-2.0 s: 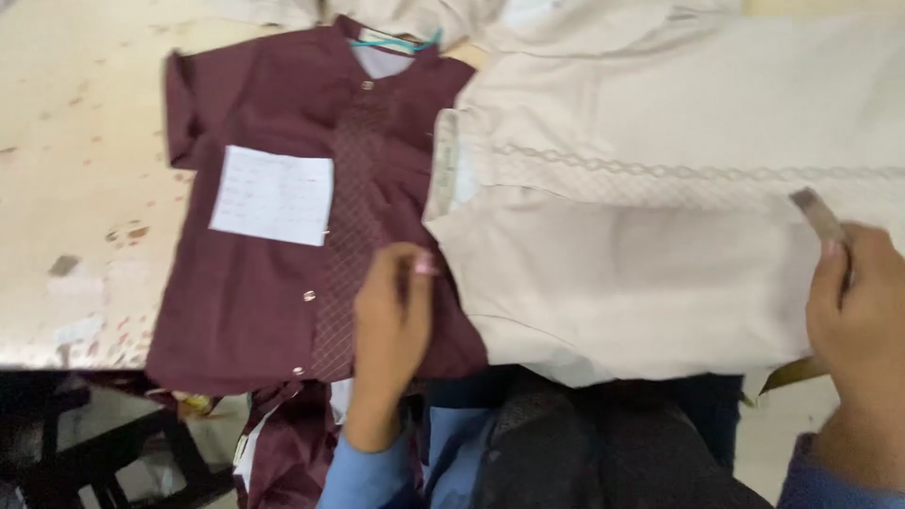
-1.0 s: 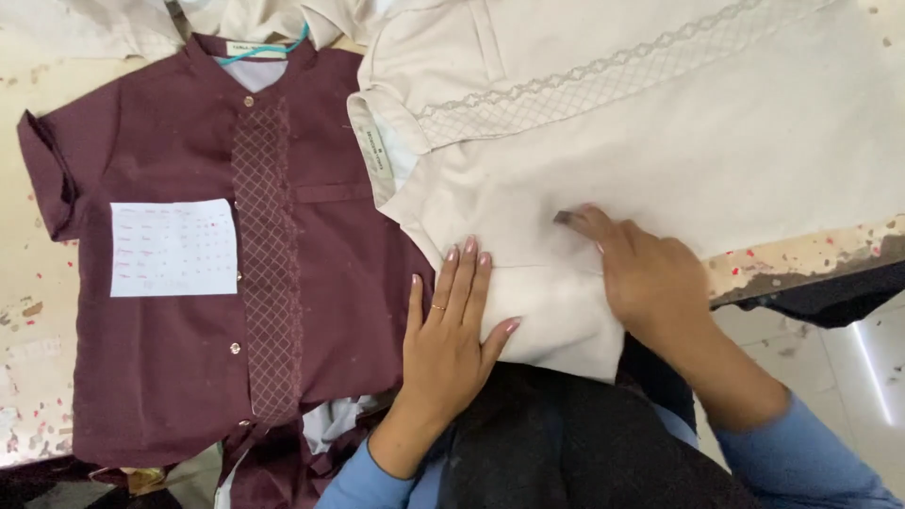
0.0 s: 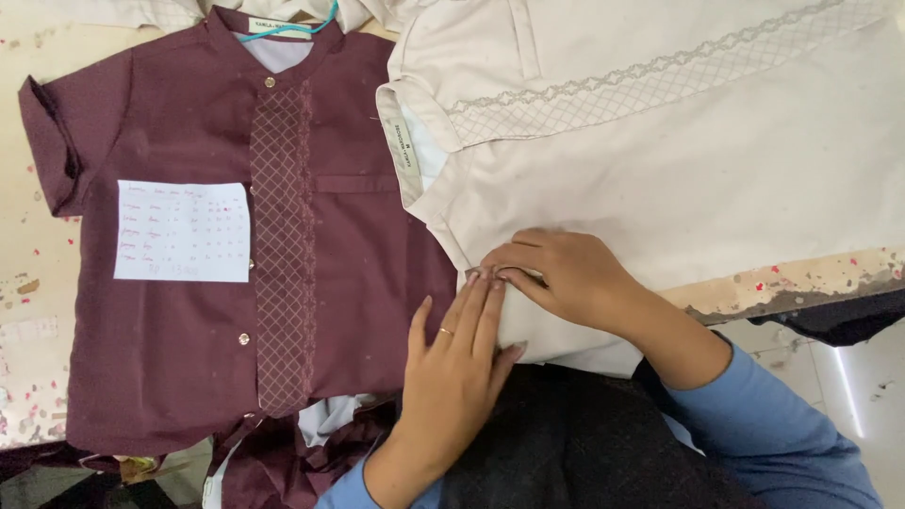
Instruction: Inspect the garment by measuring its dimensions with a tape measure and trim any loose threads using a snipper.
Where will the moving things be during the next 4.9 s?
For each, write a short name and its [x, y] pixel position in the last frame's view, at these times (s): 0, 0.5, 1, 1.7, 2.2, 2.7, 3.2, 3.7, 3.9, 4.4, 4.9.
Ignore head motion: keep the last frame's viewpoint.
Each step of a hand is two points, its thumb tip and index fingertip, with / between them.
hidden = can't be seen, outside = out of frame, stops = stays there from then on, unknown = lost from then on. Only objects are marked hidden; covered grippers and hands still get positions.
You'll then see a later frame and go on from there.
tape measure: [488, 273] [493, 275] [566, 258] [561, 271] [564, 265] [599, 271] [616, 279] [620, 277] [612, 275] stops
left hand: [522, 338]/[498, 280] [536, 351]/[500, 319] [559, 369]/[504, 273] [558, 373]/[510, 274] [593, 351]/[557, 269] [595, 378]/[572, 263] [580, 376]/[605, 265] [587, 369]/[603, 271] [576, 304]/[599, 268] [604, 311]/[655, 311] [601, 322]/[646, 307]
right hand: [504, 272]/[486, 268] [499, 275]/[483, 273] [569, 261]/[552, 249] [604, 276]/[576, 270] [600, 274]/[567, 265] [633, 283]/[610, 273] [667, 298]/[634, 279] [658, 305]/[645, 287] [651, 308]/[651, 295] [657, 303]/[650, 291] [653, 300]/[652, 293]

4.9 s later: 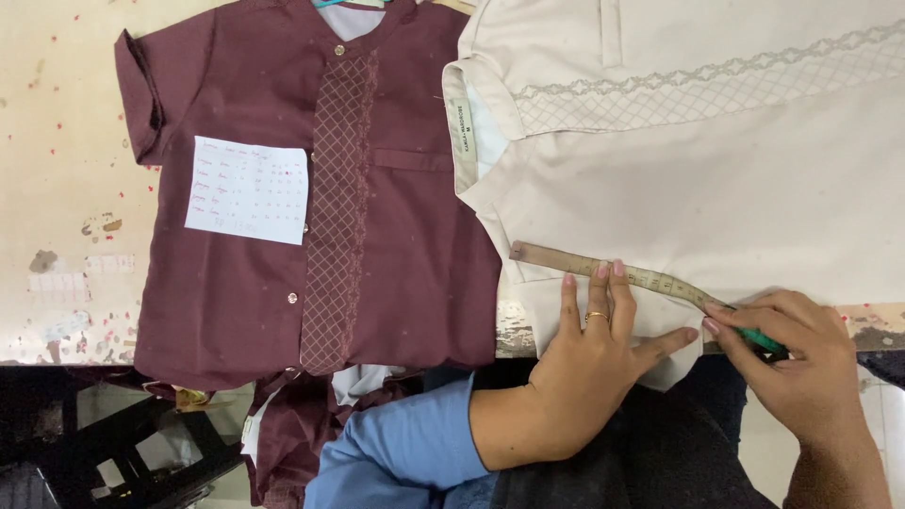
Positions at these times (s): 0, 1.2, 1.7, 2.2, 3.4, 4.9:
cream short-sleeved shirt: [704, 141] [704, 141] [704, 141] [704, 141] [713, 126] [718, 124]
left hand: [649, 336]/[704, 328] [654, 343]/[707, 325] [645, 324]/[710, 316] [592, 409]/[695, 318] [707, 339]/[704, 325] [688, 349]/[701, 318]

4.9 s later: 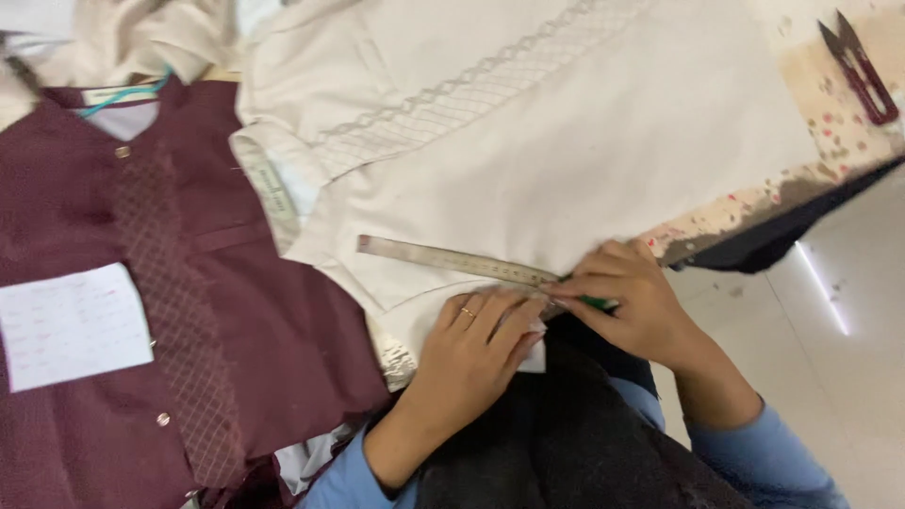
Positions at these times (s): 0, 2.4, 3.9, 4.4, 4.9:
cream short-sleeved shirt: [509, 120] [440, 181] stops
tape measure: [516, 273] [595, 137] [540, 17] [381, 31] [362, 107]
left hand: [540, 331]/[539, 300] [238, 297]/[163, 276] [437, 224]/[389, 150] [429, 202]/[371, 163] [433, 206]/[373, 147]
right hand: [558, 302]/[547, 292] [603, 163]/[601, 133] [599, 12]/outside [363, 64]/[361, 80] [368, 77]/[359, 107]

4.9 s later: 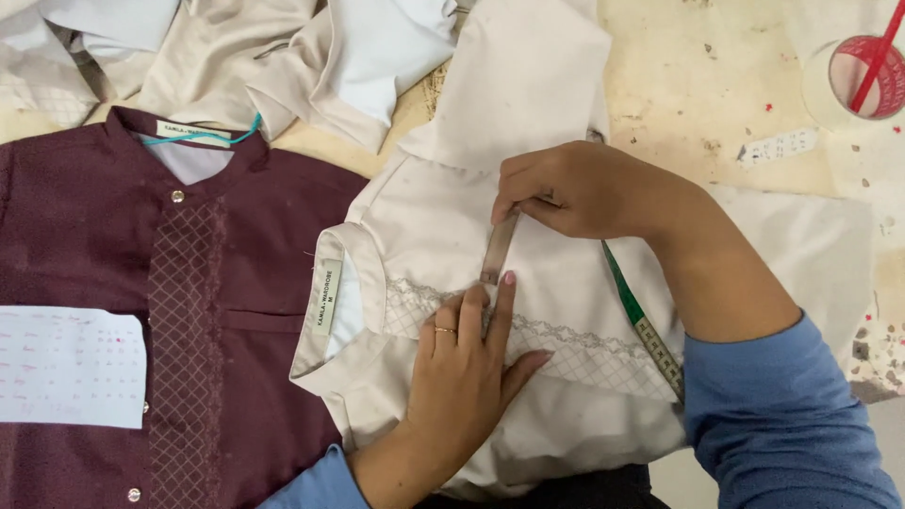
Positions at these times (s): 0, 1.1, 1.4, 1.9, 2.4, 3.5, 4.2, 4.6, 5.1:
cream short-sleeved shirt: [573, 346] [573, 346] [573, 346] [573, 346] [573, 346] [573, 346] [573, 346] [573, 346] [551, 294]
tape measure: [506, 229] [526, 186] [524, 183] [524, 183] [524, 181] [531, 165] [536, 155] [524, 151] [523, 132]
left hand: [549, 352]/[507, 275] [557, 362]/[506, 276] [559, 365]/[505, 275] [555, 368]/[504, 278] [558, 377]/[502, 275] [567, 360]/[516, 267] [571, 379]/[557, 291] [571, 376]/[553, 287] [422, 423]/[375, 433]
right hand: [523, 203]/[502, 227] [518, 202]/[515, 190] [526, 195]/[510, 185] [524, 189]/[509, 171] [527, 186]/[510, 165] [534, 166]/[496, 138] [531, 162]/[496, 140] [531, 149]/[505, 134] [525, 130]/[509, 115]

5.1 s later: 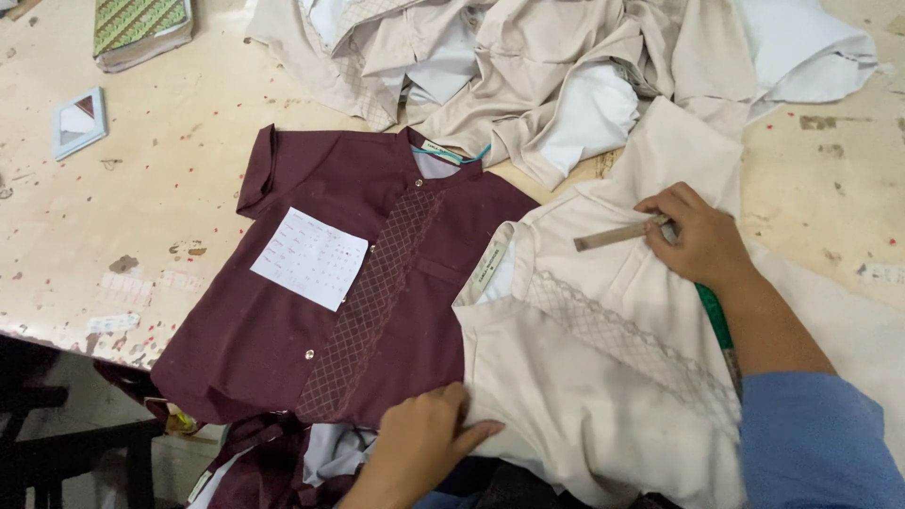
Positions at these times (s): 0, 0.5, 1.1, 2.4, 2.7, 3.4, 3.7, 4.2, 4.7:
cream short-sleeved shirt: [643, 346] [637, 303] [592, 309] stops
tape measure: [648, 228] [731, 233] [742, 236] hidden hidden [674, 249] [663, 245] [660, 248] [685, 238]
left hand: [496, 422]/[455, 416] [479, 204]/[486, 172] [588, 299]/[562, 264] [622, 306]/[638, 252] [611, 305]/[610, 224] [603, 274]/[601, 244] [590, 274]/[624, 248] stops
right hand: [650, 226]/[639, 213] [734, 224]/[738, 218] [737, 233]/[720, 223] unknown

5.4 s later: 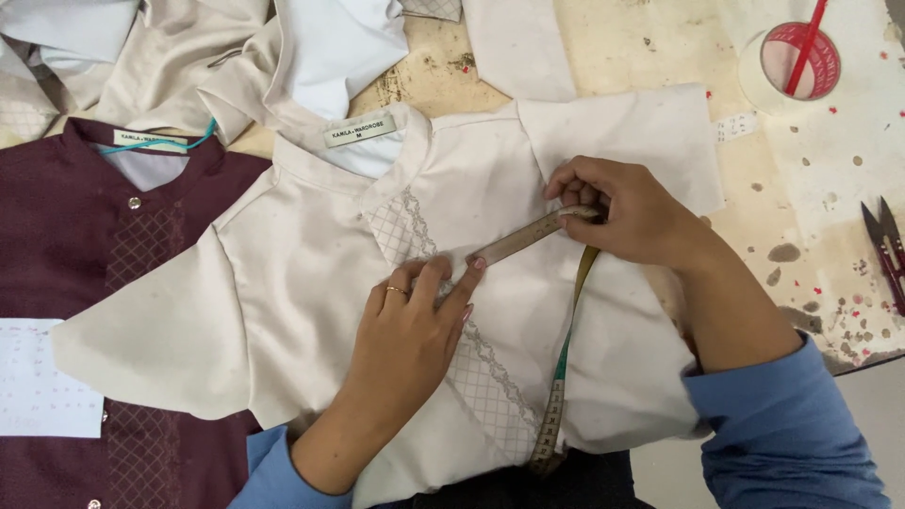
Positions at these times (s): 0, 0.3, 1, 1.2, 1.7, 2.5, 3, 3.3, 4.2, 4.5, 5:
tape measure: [559, 218] [558, 214] [549, 205] stops
left hand: [461, 304]/[478, 261] [460, 306]/[480, 261] [467, 304]/[453, 237] [468, 305]/[454, 239] [471, 305]/[460, 246] stops
right hand: [560, 224]/[549, 201] [557, 217]/[550, 202] [551, 208]/[544, 198] [549, 205]/[541, 197] [551, 203]/[542, 193] [552, 201]/[543, 194] [554, 202]/[544, 194] [554, 201]/[544, 194] [564, 196]/[545, 193] stops

